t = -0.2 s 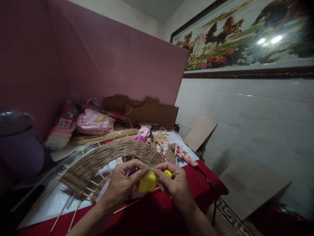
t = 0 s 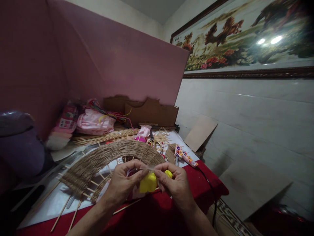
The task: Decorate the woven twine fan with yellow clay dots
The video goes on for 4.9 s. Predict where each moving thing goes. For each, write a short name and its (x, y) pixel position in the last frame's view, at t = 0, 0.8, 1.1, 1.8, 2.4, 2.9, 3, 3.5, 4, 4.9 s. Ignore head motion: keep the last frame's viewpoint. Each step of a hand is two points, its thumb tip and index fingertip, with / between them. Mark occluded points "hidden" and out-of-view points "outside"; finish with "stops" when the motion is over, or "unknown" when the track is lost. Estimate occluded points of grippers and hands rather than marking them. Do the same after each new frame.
small bag of yellow clay: (148, 182) (149, 184) (149, 184) (148, 187) (149, 183) (146, 186) (147, 185) (149, 184) (151, 127) (137, 133)
lump of yellow clay: (168, 174) (169, 173) (169, 174) (166, 175) (169, 175) (168, 177) (168, 176) (170, 176) (166, 124) (169, 163)
small bag of magenta clay: (131, 174) (131, 175) (131, 174) (133, 175) (131, 174) (132, 175) (132, 175) (133, 174) (126, 181) (129, 179)
left hand: (150, 171)/(148, 174) (150, 171)/(149, 173) (150, 171)/(148, 176) (152, 172)/(149, 175) (149, 172)/(147, 174) (150, 173)/(147, 178) (148, 172)/(146, 176) (150, 172)/(150, 174) (139, 159)/(140, 154) (133, 153)/(144, 153)
right hand: (155, 170)/(154, 174) (156, 171)/(155, 172) (156, 171)/(155, 174) (153, 172)/(153, 175) (155, 170)/(154, 175) (155, 173)/(154, 176) (155, 173)/(152, 173) (156, 172)/(155, 177) (157, 119)/(154, 124) (170, 156)/(161, 154)

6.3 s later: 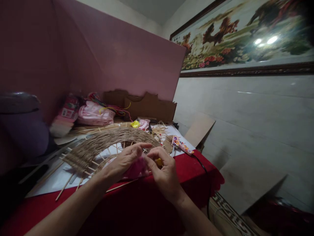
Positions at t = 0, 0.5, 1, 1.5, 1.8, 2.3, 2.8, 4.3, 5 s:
small bag of magenta clay: (136, 167) (140, 154) (134, 146) (130, 131) (130, 131) (128, 135) (127, 137) (134, 143) (135, 146)
woven twine fan: (113, 138) (113, 138) (110, 137) (111, 126) (112, 125) (112, 128) stops
left hand: (144, 151)/(151, 146) (147, 152)/(146, 152) (140, 144)/(138, 146) (136, 130)/(134, 132) (135, 132)/(134, 134) (133, 134)/(133, 135) (132, 136)/(133, 137) (140, 141)/(139, 143) (138, 145)/(140, 138)
right hand: (146, 157)/(147, 160) (151, 151)/(149, 148) (144, 162)/(142, 157) (137, 143)/(135, 138) (138, 140)/(135, 137) (182, 149)/(181, 144) (180, 145)/(178, 143) (143, 143)/(141, 142) (142, 146)/(138, 143)

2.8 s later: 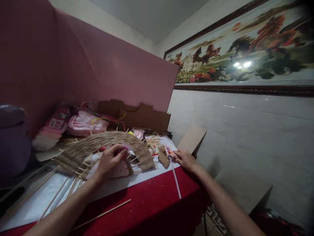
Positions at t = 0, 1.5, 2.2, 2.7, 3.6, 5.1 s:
small bag of magenta clay: (122, 151) (130, 158) (130, 161) (130, 162) (131, 163) (125, 172)
left hand: (127, 150)/(128, 151) (135, 157)/(134, 158) (133, 160)/(135, 153) (135, 160)/(136, 155) (133, 166)/(135, 153) (135, 162)/(135, 157)
right hand: (175, 158)/(173, 156) (138, 159)/(136, 157) (137, 161)/(133, 158) (138, 162)/(133, 160) (136, 163)/(133, 164) (139, 158)/(139, 154)

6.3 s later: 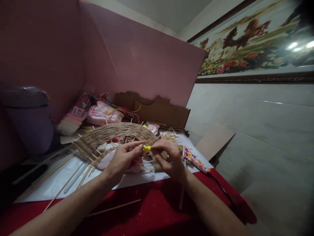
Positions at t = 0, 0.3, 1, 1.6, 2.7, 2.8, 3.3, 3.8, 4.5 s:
left hand: (146, 146)/(147, 142) (145, 152)/(147, 144) (149, 149)/(147, 152) (150, 151)/(148, 152) (147, 149)/(144, 153) (147, 148)/(144, 153) (151, 154)/(147, 157) (147, 150)/(144, 154) (148, 150)/(145, 153)
right hand: (156, 153)/(151, 151) (156, 154)/(151, 152) (152, 153)/(148, 153) (151, 154)/(149, 156) (150, 151)/(147, 150) (149, 153)/(147, 150) (150, 155)/(148, 155) (156, 143)/(155, 140) (155, 146)/(157, 146)

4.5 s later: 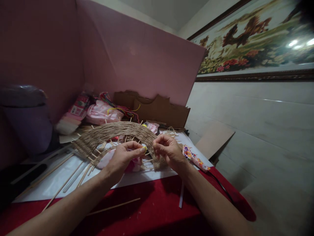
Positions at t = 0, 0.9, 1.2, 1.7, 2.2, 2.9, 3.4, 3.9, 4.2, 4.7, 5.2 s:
right hand: (155, 145)/(157, 145) (162, 141)/(161, 143) (161, 139)/(155, 136) (161, 138)/(156, 138) (150, 147)/(147, 146) (149, 150)/(146, 149) (149, 150)/(147, 149) (156, 140)/(155, 138) (151, 144)/(151, 144) (147, 150)/(146, 147) (147, 150)/(148, 149)

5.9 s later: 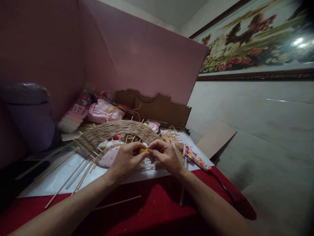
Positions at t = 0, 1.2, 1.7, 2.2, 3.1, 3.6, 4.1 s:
lump of yellow clay: (144, 151) (148, 146) (148, 147) (148, 148) (151, 153) stops
tiny yellow clay dot: hidden hidden hidden (163, 136) (168, 139) (167, 146) (164, 150)
right hand: (148, 150)/(149, 150) (155, 141)/(153, 139) (158, 139)/(156, 135) (165, 131)/(159, 137) (168, 136)/(168, 139) (166, 148)/(167, 146) (166, 151)/(164, 150)

